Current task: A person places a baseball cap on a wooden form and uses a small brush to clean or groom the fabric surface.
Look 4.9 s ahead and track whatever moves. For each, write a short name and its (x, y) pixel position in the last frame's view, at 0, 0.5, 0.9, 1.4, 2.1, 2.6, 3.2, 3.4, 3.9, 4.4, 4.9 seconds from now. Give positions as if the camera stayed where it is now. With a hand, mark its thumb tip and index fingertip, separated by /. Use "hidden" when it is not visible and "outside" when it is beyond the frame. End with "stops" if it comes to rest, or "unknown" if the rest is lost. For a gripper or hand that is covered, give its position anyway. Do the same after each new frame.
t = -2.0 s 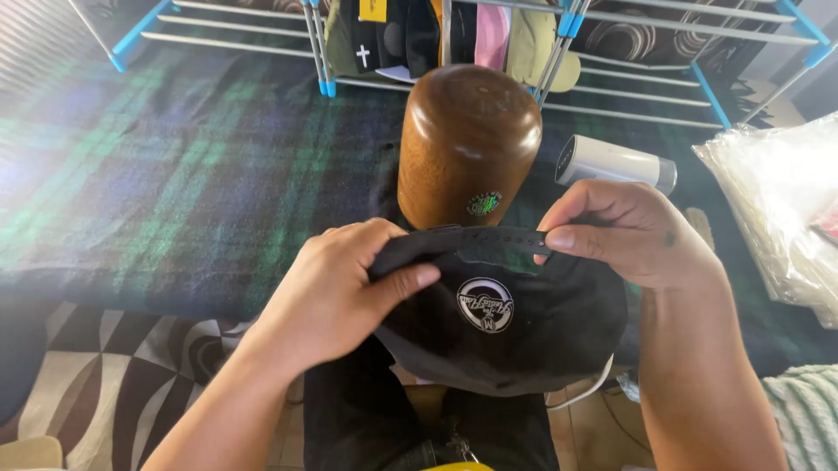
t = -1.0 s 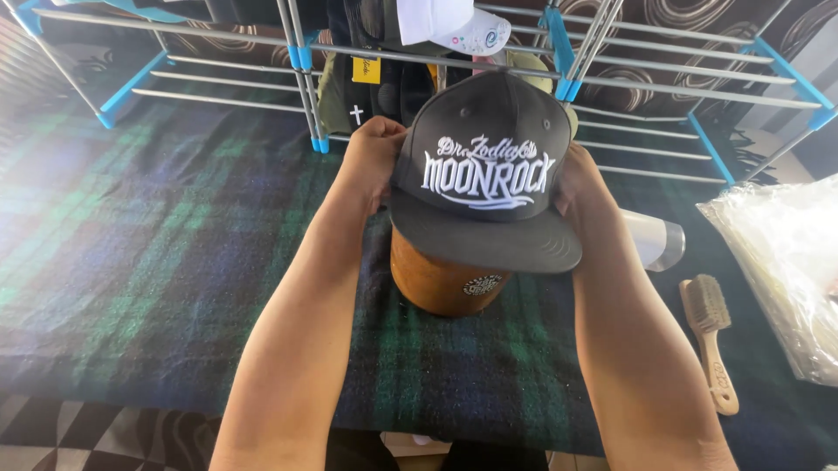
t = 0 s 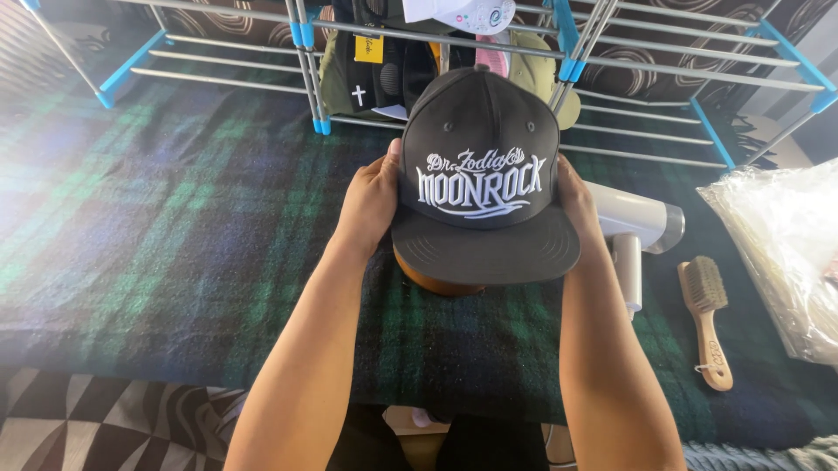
black Moonrock baseball cap: (482, 178) (474, 207) (470, 222) (473, 225) (474, 224) (469, 219) (470, 225) (466, 229) (460, 229) stops
wooden bristle brush: (704, 314) (704, 314) (704, 314) (704, 314) (704, 314) (704, 314) (727, 310) (769, 259) (499, 116) (474, 122) (442, 136)
left hand: (400, 135)/(420, 167) (397, 224)/(383, 201) (393, 233)/(389, 211) (425, 109)/(439, 135) (388, 131)/(406, 130) (398, 138)/(410, 137) (407, 287)/(420, 271) (405, 298)/(412, 262) (401, 303)/(393, 257) stops
right hand: (563, 169)/(540, 160) (569, 214)/(557, 198) (540, 250)/(544, 219) (534, 147)/(526, 141) (547, 169)/(545, 159) (547, 180)/(527, 180) (726, 323)/(715, 353) (735, 283)/(734, 295) (544, 147)/(504, 110) (501, 152)/(500, 143) (483, 175)/(471, 158)

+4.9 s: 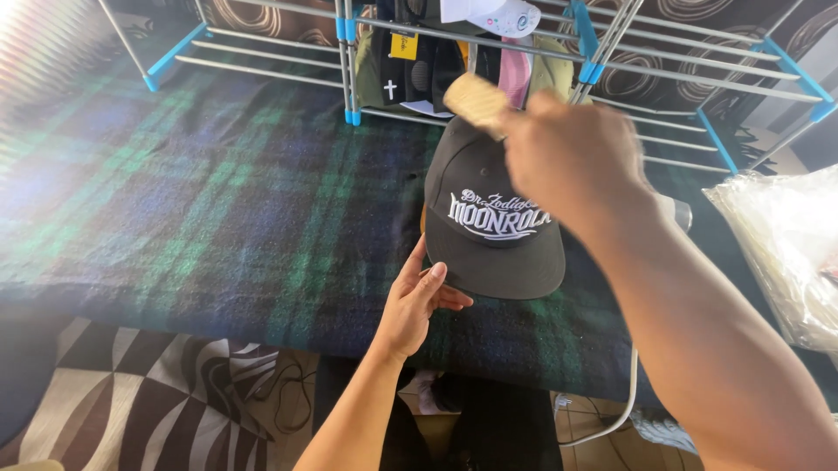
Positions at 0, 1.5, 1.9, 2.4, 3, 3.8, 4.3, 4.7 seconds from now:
wooden bristle brush: (490, 111) (474, 220) (454, 224) (616, 277) (583, 283) (572, 221) (596, 184) (616, 189)
left hand: (440, 266)/(428, 229) (377, 253)/(432, 234) (363, 256)/(432, 235) (385, 252)/(437, 233) (389, 255)/(436, 234) (388, 257)/(432, 233) (425, 267)/(435, 233) (435, 270)/(437, 234)
right hand: (524, 146)/(513, 133) (506, 258)/(491, 225) (482, 256)/(463, 227) (642, 337)/(634, 321) (609, 344)/(605, 318) (583, 280)/(583, 253) (606, 236)/(603, 227) (618, 243)/(622, 217)

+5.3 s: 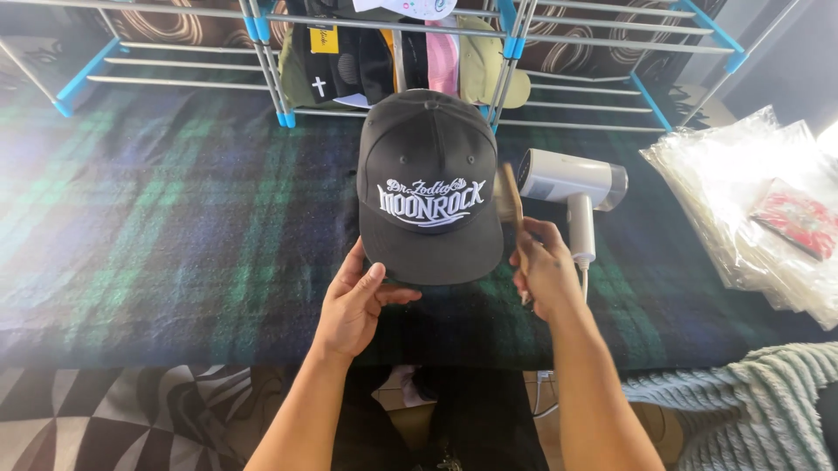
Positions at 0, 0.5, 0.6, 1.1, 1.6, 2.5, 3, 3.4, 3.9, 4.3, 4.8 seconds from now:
wooden bristle brush: (515, 216) (516, 141) (515, 188) (542, 174) (493, 190) (389, 219) (321, 156) (379, 260) (392, 250) (552, 234) (513, 263)
left hand: (376, 266)/(370, 225) (371, 266)/(368, 229) (372, 265)/(369, 228) (369, 270)/(366, 232) (369, 269)/(365, 232) (372, 265)/(369, 228) (369, 266)/(364, 229) (382, 275)/(396, 257) (344, 275)/(375, 257) (404, 248)/(370, 196) (399, 246)/(362, 197)
right hand: (525, 232)/(523, 222) (542, 165)/(532, 152) (532, 194)/(531, 185) (555, 202)/(556, 183) (507, 244)/(509, 211) (441, 254)/(415, 219) (383, 179)/(390, 186) (448, 282)/(408, 271) (442, 282)/(414, 251) (604, 285)/(588, 252) (563, 291)/(537, 267)

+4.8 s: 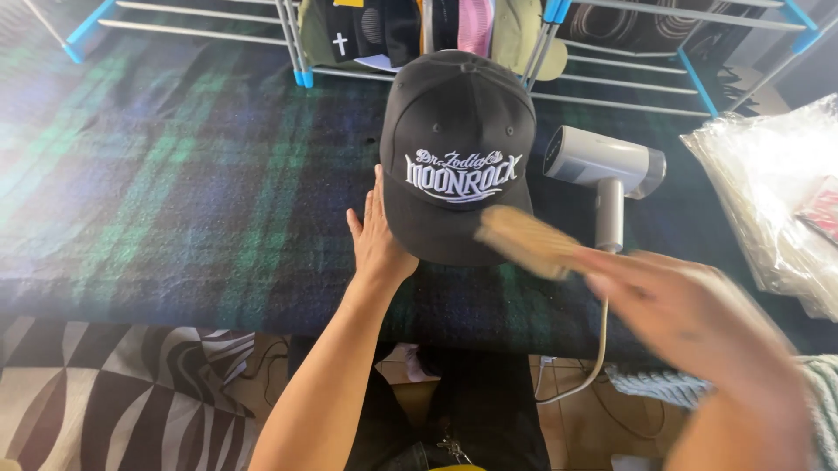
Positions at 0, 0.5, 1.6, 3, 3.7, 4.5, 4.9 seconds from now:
wooden bristle brush: (547, 251) (488, 235) (493, 212) (554, 121) (575, 184) (554, 185) (541, 227)
left hand: (422, 223)/(386, 168) (416, 222)/(402, 168) (406, 237)/(397, 175) (395, 223)/(387, 198) stops
right hand: (602, 286)/(572, 256) (532, 268)/(511, 243) (534, 247)/(529, 236) (582, 159)/(579, 143) (581, 223)/(582, 204) (569, 201)/(562, 194) (559, 273)/(558, 259)

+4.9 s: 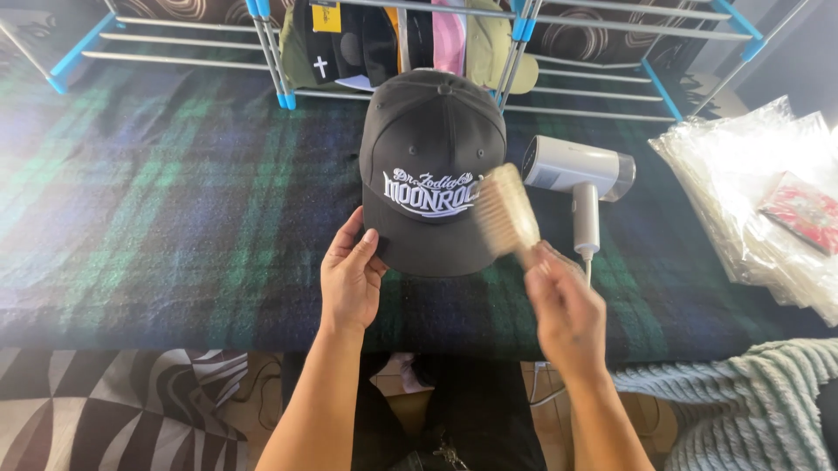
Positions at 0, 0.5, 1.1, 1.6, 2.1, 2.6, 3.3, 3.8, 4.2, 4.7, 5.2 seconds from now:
black Moonrock baseball cap: (432, 174) (433, 171) (434, 169) (433, 165) (435, 162) (446, 165) (427, 175) (428, 175) (441, 166) (433, 165) (434, 163)
wooden bristle brush: (515, 229) (502, 247) (447, 258) (385, 235) (344, 156) (333, 129) (350, 71) (400, 91) (324, 133) (353, 179) (347, 187)
left hand: (370, 233)/(361, 208) (371, 232)/(362, 207) (319, 230)/(364, 211) (276, 239)/(347, 227) (366, 235)/(377, 210) (373, 250)/(376, 213) stops
right hand: (533, 273)/(532, 259) (532, 286)/(524, 273) (494, 288)/(473, 272) (439, 269)/(416, 246) (401, 191)/(356, 147) (381, 172)/(362, 152) (390, 98)/(395, 103) (439, 110)/(429, 104) (332, 172)/(352, 171) (402, 211)/(381, 195) (378, 203)/(365, 190)

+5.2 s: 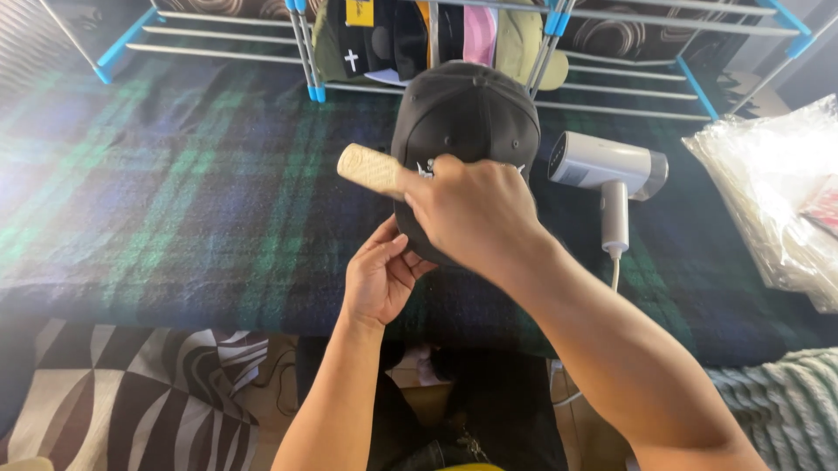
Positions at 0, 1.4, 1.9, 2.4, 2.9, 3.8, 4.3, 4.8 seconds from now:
wooden bristle brush: (385, 177) (479, 220) (438, 234) (529, 135) (574, 159) (555, 120) (580, 119) (473, 140)
right hand: (414, 192)/(401, 180) (514, 226)/(531, 224) (479, 243)/(468, 226) (558, 185)/(552, 151) (593, 179)/(582, 171) (582, 163)/(583, 139) (597, 161)/(595, 138) (506, 193)/(496, 159)

